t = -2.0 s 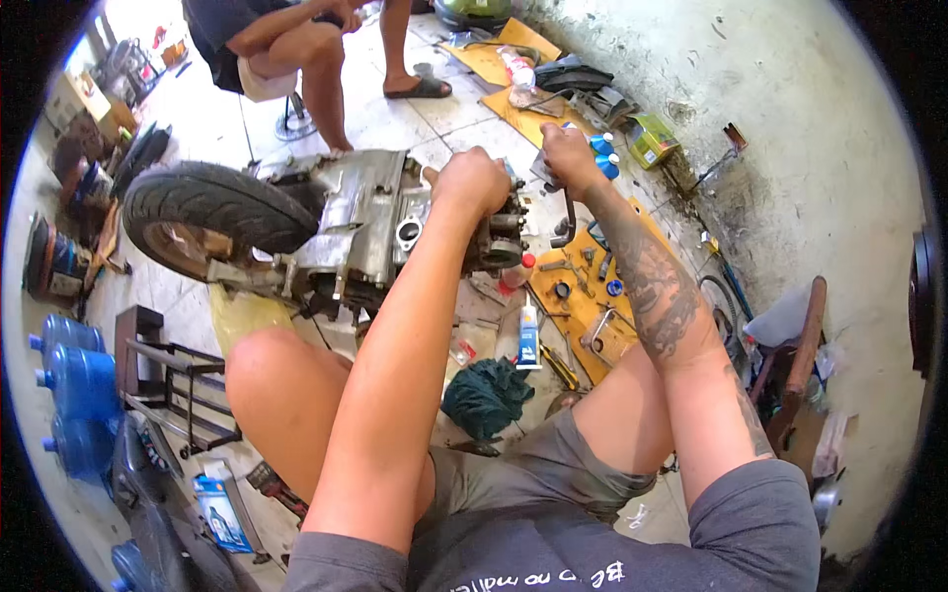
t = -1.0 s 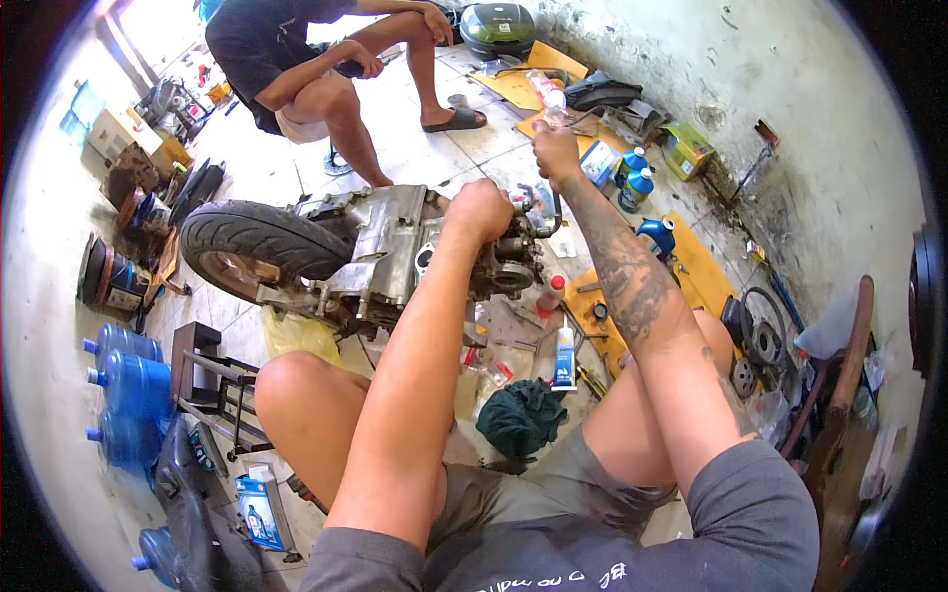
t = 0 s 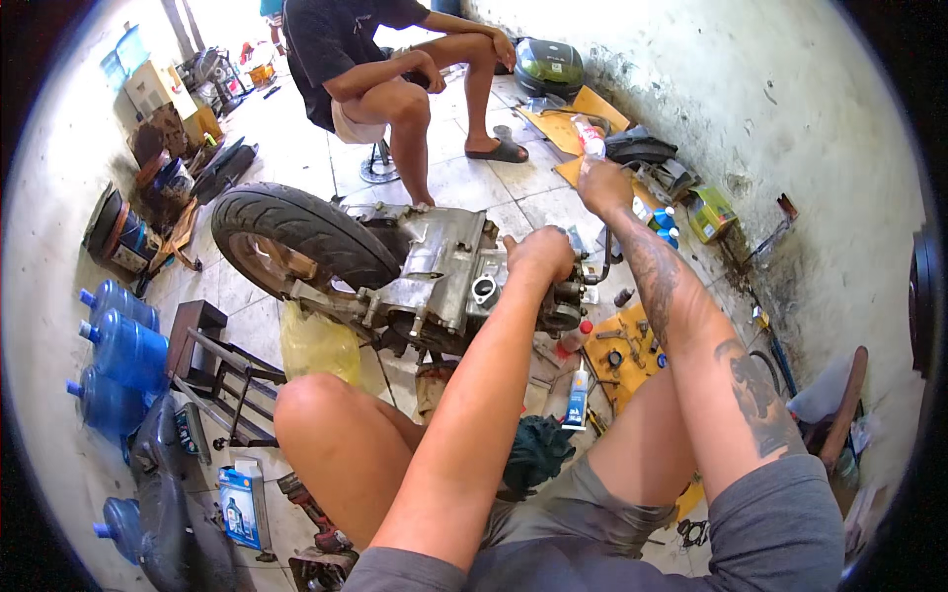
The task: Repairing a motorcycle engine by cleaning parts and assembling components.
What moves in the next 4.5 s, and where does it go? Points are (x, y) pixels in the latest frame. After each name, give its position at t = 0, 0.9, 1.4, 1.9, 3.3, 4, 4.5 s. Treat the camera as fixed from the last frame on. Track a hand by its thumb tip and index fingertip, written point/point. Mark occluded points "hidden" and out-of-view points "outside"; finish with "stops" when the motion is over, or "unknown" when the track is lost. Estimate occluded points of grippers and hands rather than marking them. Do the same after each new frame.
L-shaped socket wrench: (607, 249) (617, 240) (615, 234) (609, 227) (627, 199) (621, 258) (612, 259)
left hand: (557, 257)/(556, 247) (568, 232)/(564, 231) (575, 252)/(581, 244) (587, 265)/(585, 251) (572, 271)/(570, 250) (563, 238)/(550, 237) (559, 249)/(552, 239)
right hand: (586, 176)/(592, 178) (620, 185)/(623, 201) (618, 149)/(610, 178) (606, 145)/(598, 167) (580, 133)/(598, 142) (616, 163)/(626, 186) (605, 167)/(608, 203)

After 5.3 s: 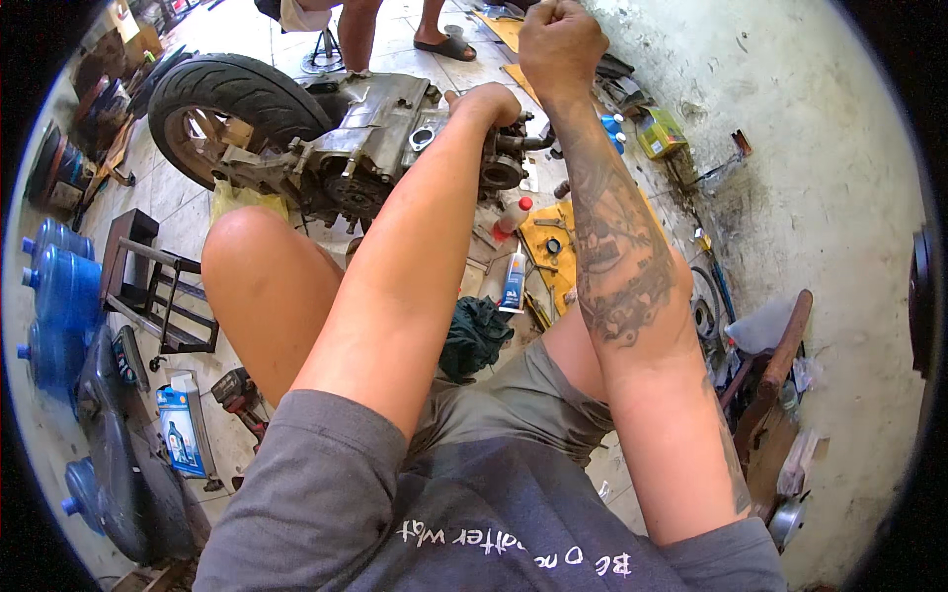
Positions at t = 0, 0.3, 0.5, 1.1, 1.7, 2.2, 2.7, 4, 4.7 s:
L-shaped socket wrench: (550, 133) (530, 132) (514, 125) (548, 97) (543, 137) (524, 150) (518, 163) (535, 136) (539, 141)
left hand: (497, 116)/(503, 110) (473, 105)/(478, 99) (461, 102)/(466, 97) (497, 103)/(494, 109) (467, 101)/(463, 94) (465, 107)/(460, 101) (477, 106)/(466, 100) (476, 118)/(481, 107) (496, 90)/(474, 86)
right hand: outside/(543, 20) outside/(527, 13) outside outside/(527, 1) (520, 38)/(521, 65) (514, 50)/(510, 80) (528, 70)/(519, 100) (505, 58)/(521, 65) (529, 72)/(527, 92)

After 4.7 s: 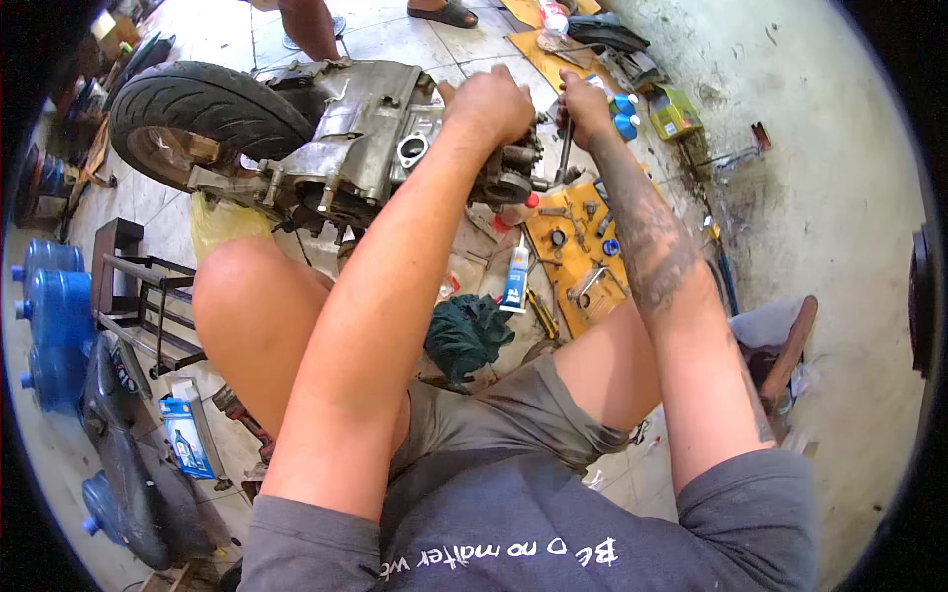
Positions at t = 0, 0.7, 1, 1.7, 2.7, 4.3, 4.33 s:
long T-handle socket wrench: hidden hidden (481, 279) hidden (611, 313) (592, 214) (592, 212)
dark green rag: (467, 334) (503, 326) (482, 336) (492, 318) (470, 315) (422, 338) (422, 338)
left hand: (524, 91)/(498, 81) (479, 315)/(475, 302) (454, 343)/(451, 330) (472, 330)/(459, 297) (452, 283)/(445, 281) (507, 189)/(537, 194) (506, 187)/(537, 193)
right hand: (561, 68)/(556, 89) (465, 275)/(475, 279) (514, 264)/(519, 280) (497, 302)/(490, 319) (641, 256)/(631, 279) (657, 243)/(652, 236) (658, 241)/(653, 233)

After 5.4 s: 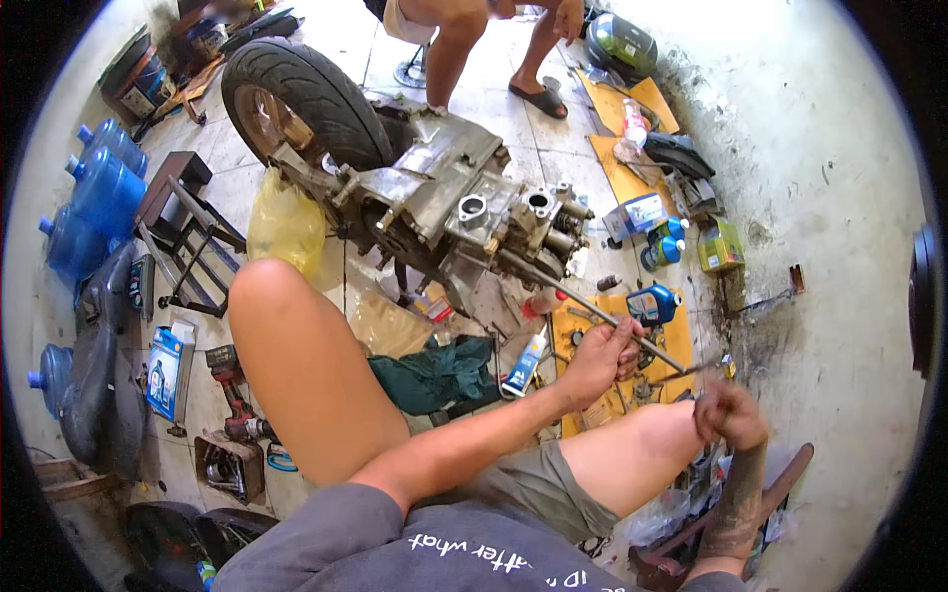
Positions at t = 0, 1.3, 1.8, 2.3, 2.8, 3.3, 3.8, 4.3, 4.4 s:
long T-handle socket wrench: (595, 311) (603, 307) (597, 297) (583, 294) (597, 304) (589, 301) (591, 324) (580, 314) (572, 315)
left hand: (629, 317)/(641, 337) (614, 295)/(631, 314) (530, 263)/(541, 278) (563, 318)/(558, 304) (689, 410)/(718, 355) (704, 386)/(700, 338) (627, 365)/(609, 340) (640, 367)/(642, 339) (640, 371)/(643, 345)
right hand: (695, 416)/(678, 405) (699, 365)/(701, 340) (688, 316)/(670, 328) (667, 350)/(651, 322) (663, 357)/(663, 338) (680, 367)/(681, 344) (654, 370)/(649, 354) (661, 340)/(651, 340) (666, 377)/(650, 378)

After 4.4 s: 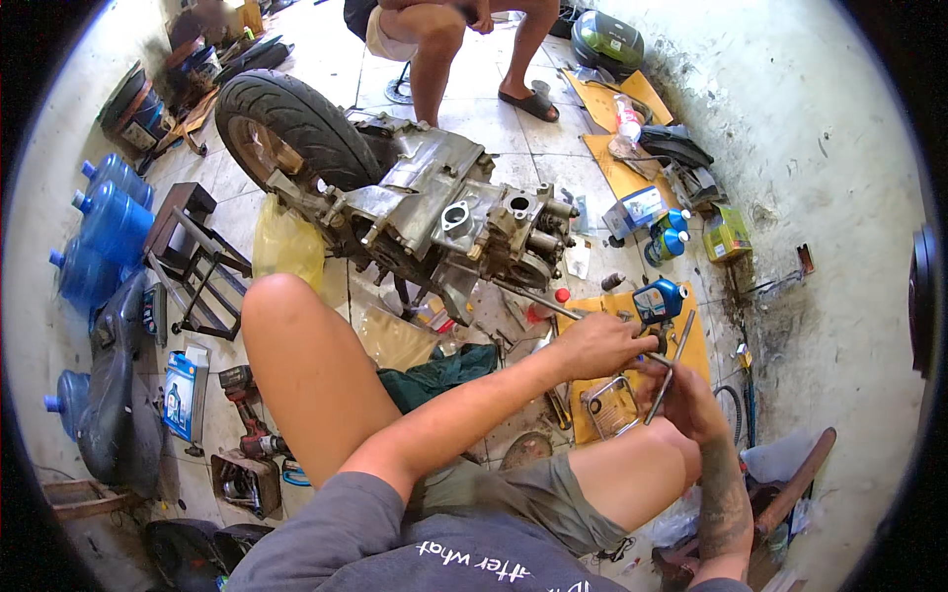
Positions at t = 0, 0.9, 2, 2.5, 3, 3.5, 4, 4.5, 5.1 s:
long T-handle socket wrench: (572, 314) (584, 318) (580, 313) (608, 328) (567, 309) (584, 320) stops
left hand: (646, 366)/(647, 339) (652, 367)/(627, 343) (628, 347)/(600, 328) (617, 349)/(602, 326) (619, 366)/(638, 336) (676, 392)/(699, 369) (689, 383)/(693, 356) (692, 376)/(693, 351) (667, 377)/(658, 338)
right hand: (672, 371)/(656, 373) (689, 387)/(680, 359) (691, 337)/(667, 359) (674, 369)/(653, 334) (660, 362)/(639, 331) (638, 345)/(633, 328) (626, 345)/(623, 327) (641, 348)/(640, 332) (659, 373)/(656, 357)

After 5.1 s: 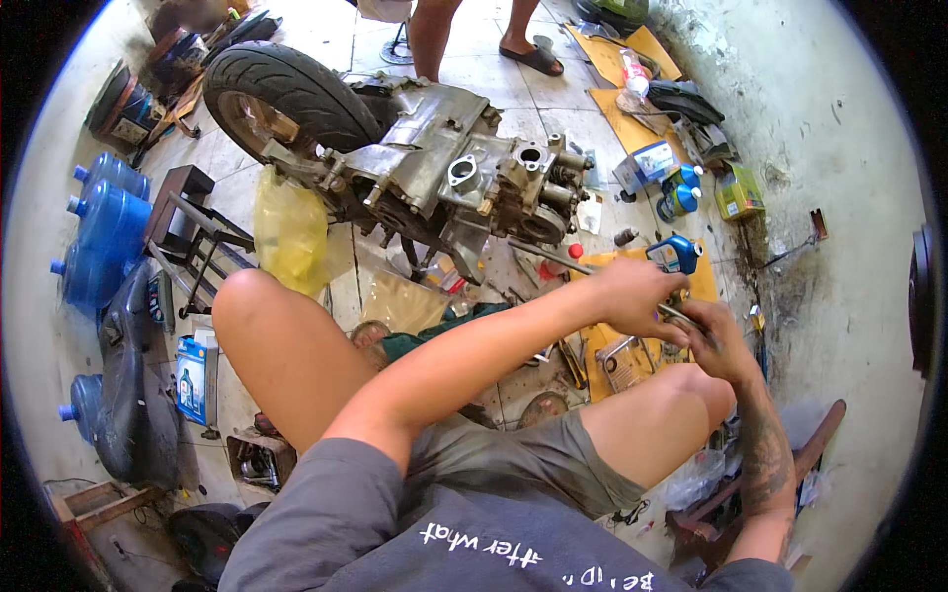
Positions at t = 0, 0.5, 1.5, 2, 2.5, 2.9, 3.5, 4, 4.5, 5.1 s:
long T-handle socket wrench: (592, 272) (630, 265) (623, 262) (560, 313) (535, 323) (515, 330) stops
dark green rag: (437, 329) (437, 329) (437, 329) (467, 347) (464, 354) (418, 376) (457, 343) (378, 369) (381, 333) (392, 339)
left hand: (685, 337)/(675, 295) (648, 295)/(629, 265) (683, 372)/(709, 342) (458, 357)/(460, 348) (463, 384)/(452, 333) (392, 345)/(406, 337) (482, 431)/(463, 382) (390, 394)/(409, 351) (436, 377)/(439, 349) (461, 393)/(457, 371)
right hand: (676, 331)/(672, 315) (691, 301)/(693, 289) (697, 310)/(699, 280) (601, 376)/(589, 368) (488, 348)/(455, 376) (441, 488)/(411, 430) (466, 313)/(445, 311) (627, 344)/(638, 340) (690, 330)/(690, 331) (679, 275)/(677, 273)

